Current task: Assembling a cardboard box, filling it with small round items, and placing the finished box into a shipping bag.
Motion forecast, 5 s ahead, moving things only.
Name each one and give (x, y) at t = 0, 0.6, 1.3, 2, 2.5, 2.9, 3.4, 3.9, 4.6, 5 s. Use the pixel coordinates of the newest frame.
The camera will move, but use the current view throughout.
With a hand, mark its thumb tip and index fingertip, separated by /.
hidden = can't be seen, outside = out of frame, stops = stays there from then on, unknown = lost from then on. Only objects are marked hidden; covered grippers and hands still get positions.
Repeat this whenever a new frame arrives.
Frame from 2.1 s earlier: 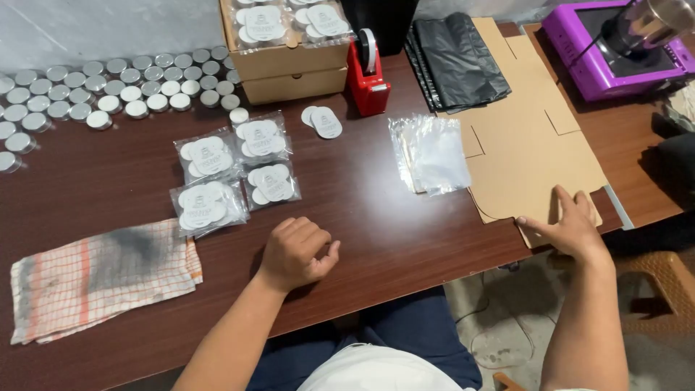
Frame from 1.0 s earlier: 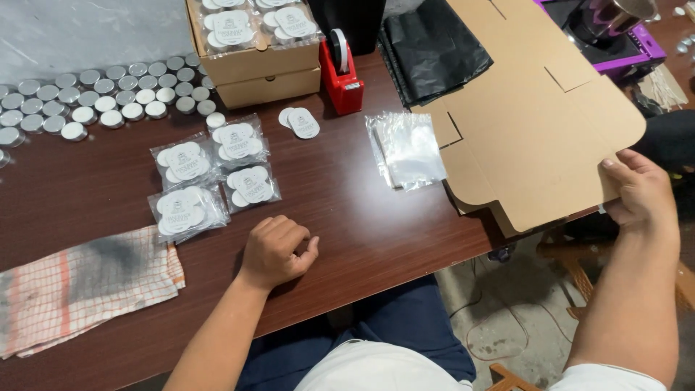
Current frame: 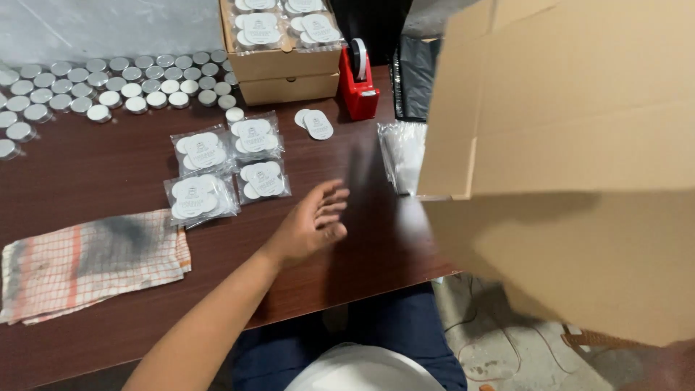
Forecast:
brown cardboard mailer box: (570, 141) (349, 159) (359, 181) (362, 190) (341, 229) (350, 200) (335, 230) (330, 236) (328, 236) (335, 233)
left hand: (348, 236)/(339, 182) (247, 134)/(226, 81) (339, 156)/(281, 96) (311, 149)/(303, 110) (280, 139)/(295, 122) (277, 155)/(281, 119) (284, 157)/(279, 124) (281, 149)/(289, 121) (297, 156)/(284, 118) (293, 204)/(281, 116)
right hand: (674, 375)/(691, 365) (481, 263)/(449, 225) (412, 190)/(440, 130) (423, 81)/(430, 22) (392, 152)/(393, 141) (424, 74)/(408, 73) (397, 147)/(341, 127) (355, 190)/(348, 125) (353, 194)/(358, 106) (405, 150)/(419, 120)

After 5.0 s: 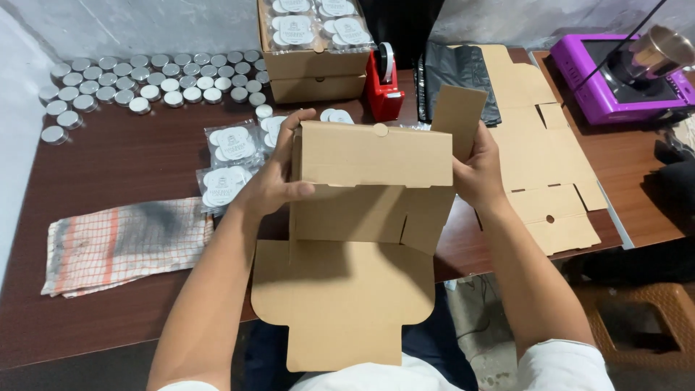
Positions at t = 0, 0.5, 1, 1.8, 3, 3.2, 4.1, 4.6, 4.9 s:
brown cardboard mailer box: (358, 228) (354, 223) (355, 225) (357, 238) (352, 244) stops
left hand: (325, 194)/(315, 110) (292, 101)/(302, 110) (293, 103)/(306, 114) (325, 175)/(318, 132) (331, 141)/(336, 139) (343, 161)/(344, 143) (371, 186)/(352, 152) (367, 193)/(352, 152) (360, 183)/(351, 150)
right hand: (431, 149)/(446, 120) (439, 143)/(441, 119) (450, 142)/(443, 129) (439, 172)/(433, 115) (409, 145)/(381, 133) (393, 164)/(386, 135) (395, 189)/(397, 147) (393, 195)/(394, 90) (390, 201)/(393, 148)

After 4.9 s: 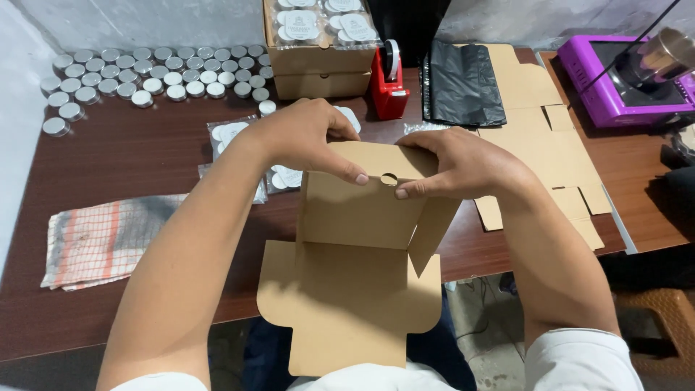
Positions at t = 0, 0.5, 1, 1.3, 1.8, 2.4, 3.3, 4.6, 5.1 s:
brown cardboard mailer box: (356, 245) (355, 245) (365, 221) (371, 167) (432, 243) (396, 241) (391, 244) (406, 258) (403, 256)
left hand: (365, 184)/(355, 150) (362, 181)/(366, 154) (332, 138)/(336, 118) (281, 114)/(298, 81) (313, 277)/(323, 244) (317, 274)/(276, 237) (316, 253)/(300, 222) (323, 261)/(314, 253) (321, 268)/(320, 261)
right hand: (393, 202)/(398, 148) (398, 198)/(402, 149) (466, 171)/(432, 127) (491, 239)/(479, 196) (504, 174)/(516, 159) (451, 175)/(457, 150) (367, 236)/(357, 218) (377, 270)/(380, 267) (354, 301)/(376, 264)

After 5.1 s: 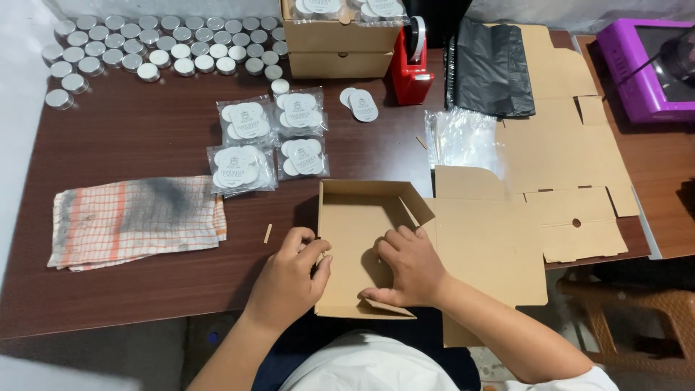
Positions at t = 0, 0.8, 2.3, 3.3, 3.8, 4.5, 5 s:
brown cardboard mailer box: (415, 252) (412, 250) (390, 246) stops
stack of bagged white tealights: (300, 111) (300, 111) (298, 116) (357, 219) (343, 216) (344, 212) (338, 217)
left hand: (329, 261)/(328, 253) (293, 224)/(282, 247) (354, 314)/(328, 293) (356, 311)/(331, 289) stops
right hand: (361, 295)/(385, 258) (365, 283)/(378, 256) (311, 148)/(300, 94) (369, 254)/(370, 201) (346, 248)/(343, 185) (351, 236)/(367, 196) (300, 175)/(306, 127)

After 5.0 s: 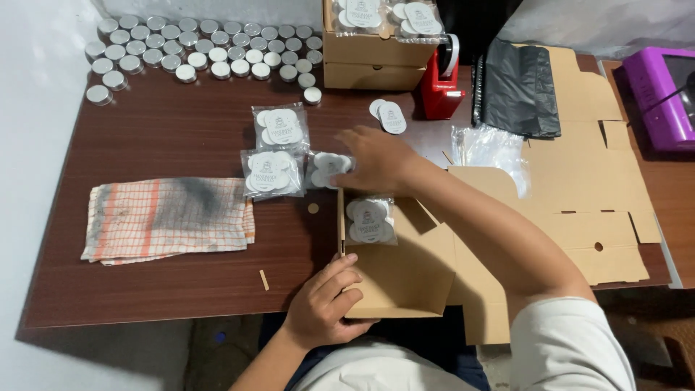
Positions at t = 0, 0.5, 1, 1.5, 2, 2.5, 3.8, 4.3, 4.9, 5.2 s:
small bag of white tealights: (329, 171) (322, 165) (368, 216) (363, 221) stops
stack of bagged white tealights: (273, 173) (273, 173) (273, 173) (273, 173) (271, 173) (273, 176) (373, 273) (376, 275) (388, 270) (370, 273)
left hand: (381, 317)/(356, 298) (380, 316)/(356, 296) (381, 318)/(355, 299) (381, 318)/(354, 298) (378, 316)/(352, 301) (378, 316)/(354, 299) (381, 324)/(350, 286) stops
right hand: (330, 182)/(337, 135) (322, 187)/(328, 157) (379, 242)/(375, 200) (344, 221)/(343, 188) (286, 203)/(278, 166) (293, 204)/(273, 162) (377, 301)/(365, 245) (394, 306)/(384, 245) (385, 291)/(405, 255) (381, 273)/(383, 262)

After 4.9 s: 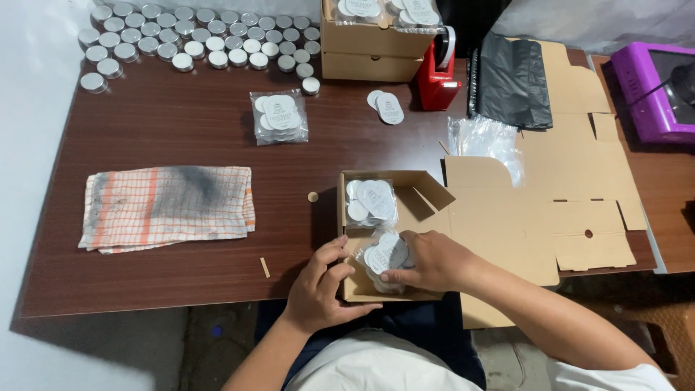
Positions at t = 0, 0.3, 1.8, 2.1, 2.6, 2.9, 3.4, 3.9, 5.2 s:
stack of bagged white tealights: (386, 258) (368, 262) stops
right hand: (382, 279)/(402, 245) (379, 261)/(380, 251) (364, 235)/(372, 199) (359, 230)/(396, 198) (364, 217)/(374, 200) (378, 223)/(373, 198) (356, 220)/(382, 178) (387, 233)/(373, 213) (284, 151)/(256, 80)

